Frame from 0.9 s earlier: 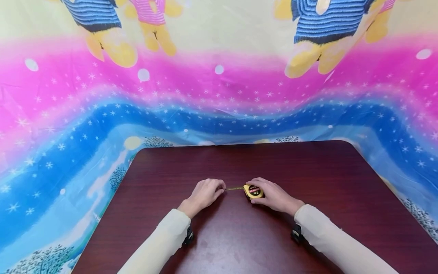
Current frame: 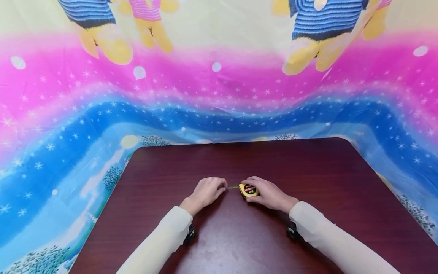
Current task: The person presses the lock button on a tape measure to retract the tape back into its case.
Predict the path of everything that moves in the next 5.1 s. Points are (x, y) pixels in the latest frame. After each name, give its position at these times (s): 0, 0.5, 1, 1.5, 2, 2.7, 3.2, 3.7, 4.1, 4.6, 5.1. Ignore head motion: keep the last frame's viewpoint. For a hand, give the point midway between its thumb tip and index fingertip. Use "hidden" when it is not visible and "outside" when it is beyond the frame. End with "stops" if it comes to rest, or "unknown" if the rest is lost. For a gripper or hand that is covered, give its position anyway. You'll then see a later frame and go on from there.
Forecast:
yellow tape measure: (249, 190) (250, 191) (248, 191) (246, 192) (244, 193) (241, 193) (240, 194) (240, 195) (241, 195) (245, 194) (250, 192)
left hand: (228, 189) (229, 188) (231, 188) (232, 189) (233, 190) (233, 190) (233, 190) (233, 191) (232, 191) (229, 192) (220, 191)
right hand: (246, 191) (247, 192) (245, 193) (243, 194) (241, 195) (238, 195) (236, 196) (237, 197) (237, 197) (241, 195) (247, 193)

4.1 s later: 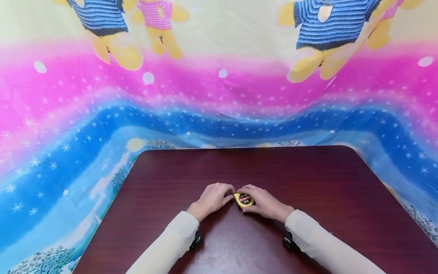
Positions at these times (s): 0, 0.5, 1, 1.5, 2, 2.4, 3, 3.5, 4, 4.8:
yellow tape measure: (244, 199) (249, 199) (253, 197) (260, 194) (269, 192) (277, 190) (287, 184) (290, 182) stops
left hand: (236, 196) (233, 196) (223, 195) (214, 195) (206, 194) (200, 195) (194, 190) stops
right hand: (241, 202) (244, 200) (251, 198) (256, 196) (266, 193) (274, 191) (284, 185) stops

